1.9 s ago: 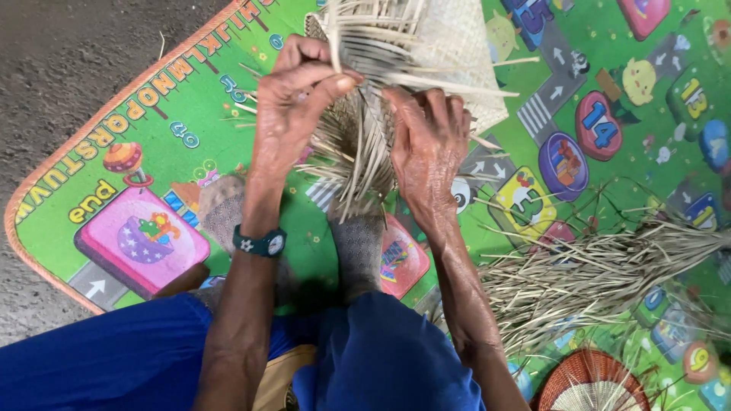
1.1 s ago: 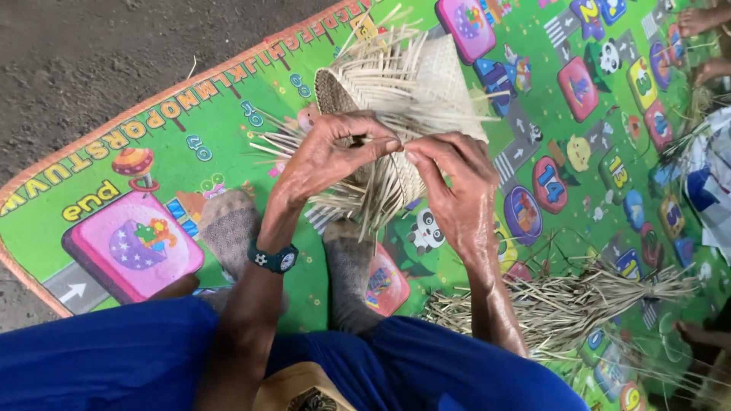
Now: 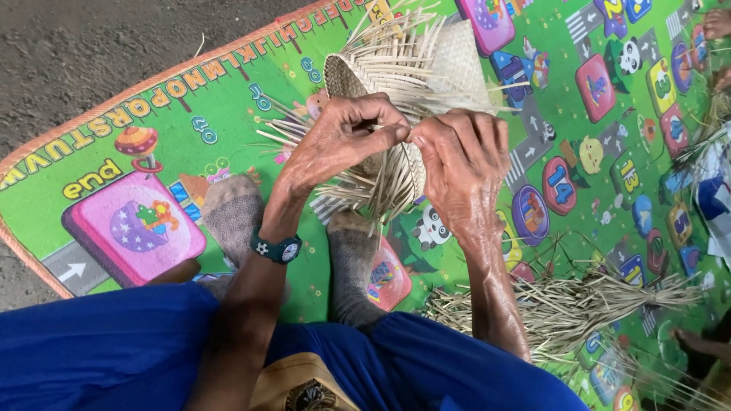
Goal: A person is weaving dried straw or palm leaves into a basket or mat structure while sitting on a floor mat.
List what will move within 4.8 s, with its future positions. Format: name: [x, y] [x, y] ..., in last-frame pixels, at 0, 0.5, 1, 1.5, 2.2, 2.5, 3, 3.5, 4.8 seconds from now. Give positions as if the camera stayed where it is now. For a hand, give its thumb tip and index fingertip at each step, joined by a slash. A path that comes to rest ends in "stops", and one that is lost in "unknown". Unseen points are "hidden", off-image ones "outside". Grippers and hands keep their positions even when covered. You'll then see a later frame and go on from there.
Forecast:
partly woven straw basket: [404, 100] [404, 100] [404, 100] [404, 100] [395, 101] [392, 102] [393, 104] stops
single straw strip: [411, 132] [416, 123] [413, 121] [416, 126] [446, 147] [441, 148] [442, 148] [437, 145] [445, 147]
left hand: [399, 137]/[402, 143] [405, 132]/[408, 127] [406, 130]/[405, 125] [407, 135]/[409, 131] [357, 116]/[355, 117] [353, 129]/[350, 129] [350, 141]/[344, 145] [346, 146]/[344, 145] [361, 146]/[356, 147]
right hand: [417, 127]/[414, 129] [426, 120]/[422, 128] [424, 124]/[420, 127] [428, 129]/[416, 134] [408, 133]/[401, 129] [397, 142]/[400, 143] [383, 139]/[404, 143] [379, 137]/[407, 140] [379, 141]/[426, 131]

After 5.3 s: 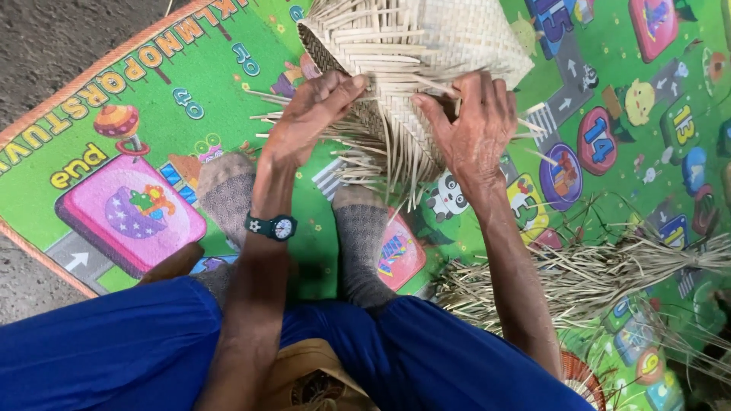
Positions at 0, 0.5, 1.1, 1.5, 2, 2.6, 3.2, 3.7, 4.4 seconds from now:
partly woven straw basket: [409, 63] [410, 63] [412, 62] [408, 58] [401, 56] stops
single straw strip: [474, 100] [475, 102] [473, 102] [471, 98] [433, 118] [424, 117] [436, 109] [435, 105] [406, 116]
left hand: [360, 86]/[355, 103] [360, 97]/[360, 98] [372, 98]/[368, 107] [376, 93]/[369, 91] [379, 90]/[371, 98] [382, 84]/[364, 109] [388, 88]/[373, 107] [389, 94]/[384, 103] [396, 91]/[390, 104]
right hand: [412, 93]/[454, 95] [410, 96]/[452, 96] [408, 95]/[450, 94] [404, 92]/[446, 92] [426, 114]/[419, 97] [410, 108]/[407, 94] [413, 105]/[414, 99] [416, 106]/[419, 90] [407, 102]/[403, 97]

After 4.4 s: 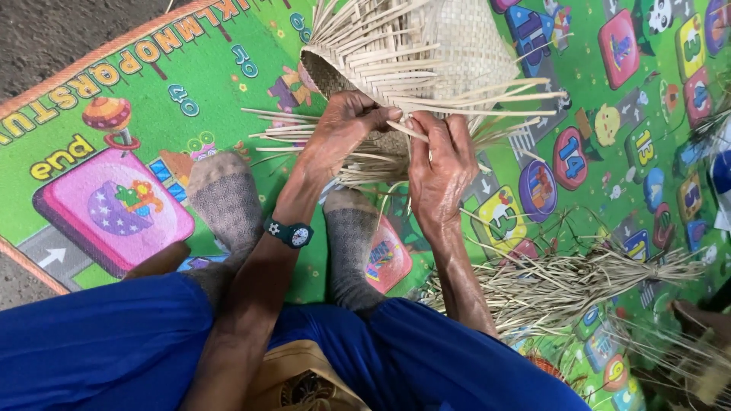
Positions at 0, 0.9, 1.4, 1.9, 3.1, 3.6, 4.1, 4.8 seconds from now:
partly woven straw basket: [407, 75] [413, 76] [419, 73] [414, 30] [502, 62] [491, 92] [481, 84] [476, 91]
single straw strip: [411, 132] [512, 96] [538, 89] [571, 132] [615, 214] outside [583, 151] [520, 145]
left hand: [401, 109]/[394, 120] [394, 94]/[389, 129] [396, 91]/[395, 121] [393, 52]/[390, 47] [473, 62]/[451, 45] [462, 97]/[442, 73] [443, 110]/[434, 73] [437, 125]/[435, 83]
right hand: [413, 120]/[410, 114] [508, 113]/[502, 106] [532, 110]/[524, 116] [564, 160]/[540, 141] [620, 240]/[623, 223] [688, 214]/[643, 196] [537, 130]/[512, 117] [491, 145]/[472, 97]

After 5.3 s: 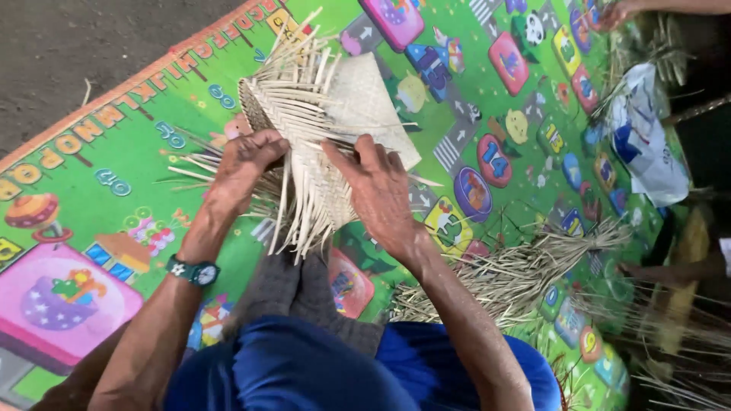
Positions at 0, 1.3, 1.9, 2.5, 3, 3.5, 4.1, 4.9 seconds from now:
partly woven straw basket: [326, 131] [311, 140] [304, 137] [307, 143] [309, 148] [304, 145] [264, 138] [264, 138]
single straw strip: [377, 162] [375, 174] [358, 162] [356, 166] [344, 164] [311, 164] [298, 168] [299, 171]
left hand: [290, 143]/[291, 151] [294, 159]/[293, 169] [286, 163]/[291, 161] [294, 156]/[292, 141] [295, 161]/[301, 156] [284, 176]/[289, 173] [286, 166]/[295, 174] [296, 173]/[298, 178]
right hand: [354, 159]/[325, 145] [352, 168]/[325, 163] [336, 158]/[314, 156] [348, 164]/[323, 160] [343, 171]/[317, 167] [345, 172]/[323, 173] [314, 170]/[303, 154] [297, 167]/[297, 169]

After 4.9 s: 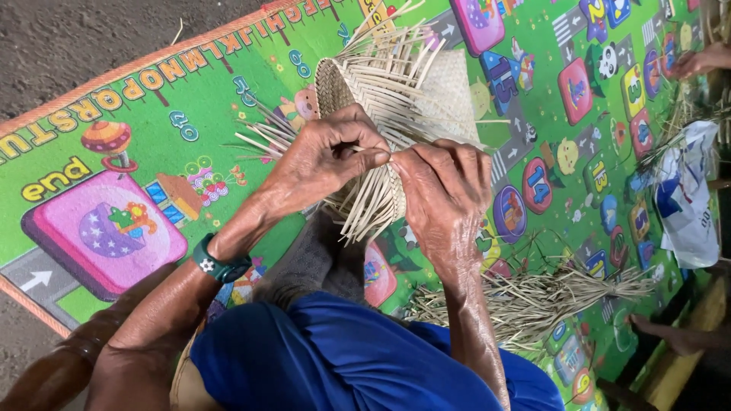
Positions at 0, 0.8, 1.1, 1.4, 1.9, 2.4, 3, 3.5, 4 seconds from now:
single straw strip: [392, 158] [392, 153] [412, 143] [430, 153] [435, 164] [440, 170] [442, 168] [441, 169] [452, 178]
left hand: [385, 157]/[384, 162] [380, 153]/[384, 155] [359, 132]/[362, 132] [358, 131]/[359, 134] [355, 133]/[356, 138] [360, 135]/[361, 140] [358, 138]/[351, 142] [361, 137]/[356, 142] [358, 138]/[363, 135]
right hand: [397, 154]/[394, 156] [403, 157]/[396, 161] [415, 144]/[412, 143] [407, 146]/[408, 139] [401, 149]/[406, 148] [390, 151]/[414, 157] [381, 153]/[420, 156] [380, 153]/[418, 155] [388, 160]/[431, 161]

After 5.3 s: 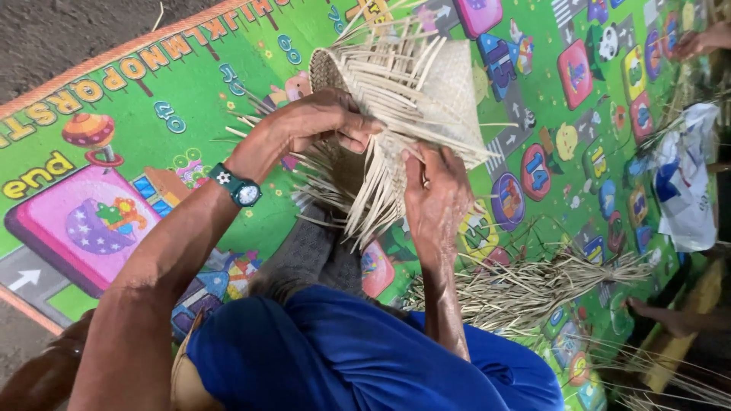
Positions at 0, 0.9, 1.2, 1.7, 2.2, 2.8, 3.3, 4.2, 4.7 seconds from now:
single straw strip: [428, 166] [459, 156] [489, 163] [498, 157] [464, 177] [453, 175] [452, 180] [462, 190] [457, 187]
left hand: [384, 127]/[375, 127] [380, 104]/[370, 126] [383, 106]/[371, 128] [375, 97]/[366, 123] [371, 118]/[369, 126] [372, 130]/[364, 138] [378, 132]/[367, 144] [377, 136]/[371, 140] [392, 141]/[377, 147]
right hand: [411, 151]/[413, 151] [459, 160]/[460, 159] [484, 179]/[483, 177] [481, 167]/[505, 161] [450, 173]/[417, 140] [430, 176]/[402, 143] [435, 187]/[396, 142] [442, 184]/[400, 147] [428, 178]/[404, 151]

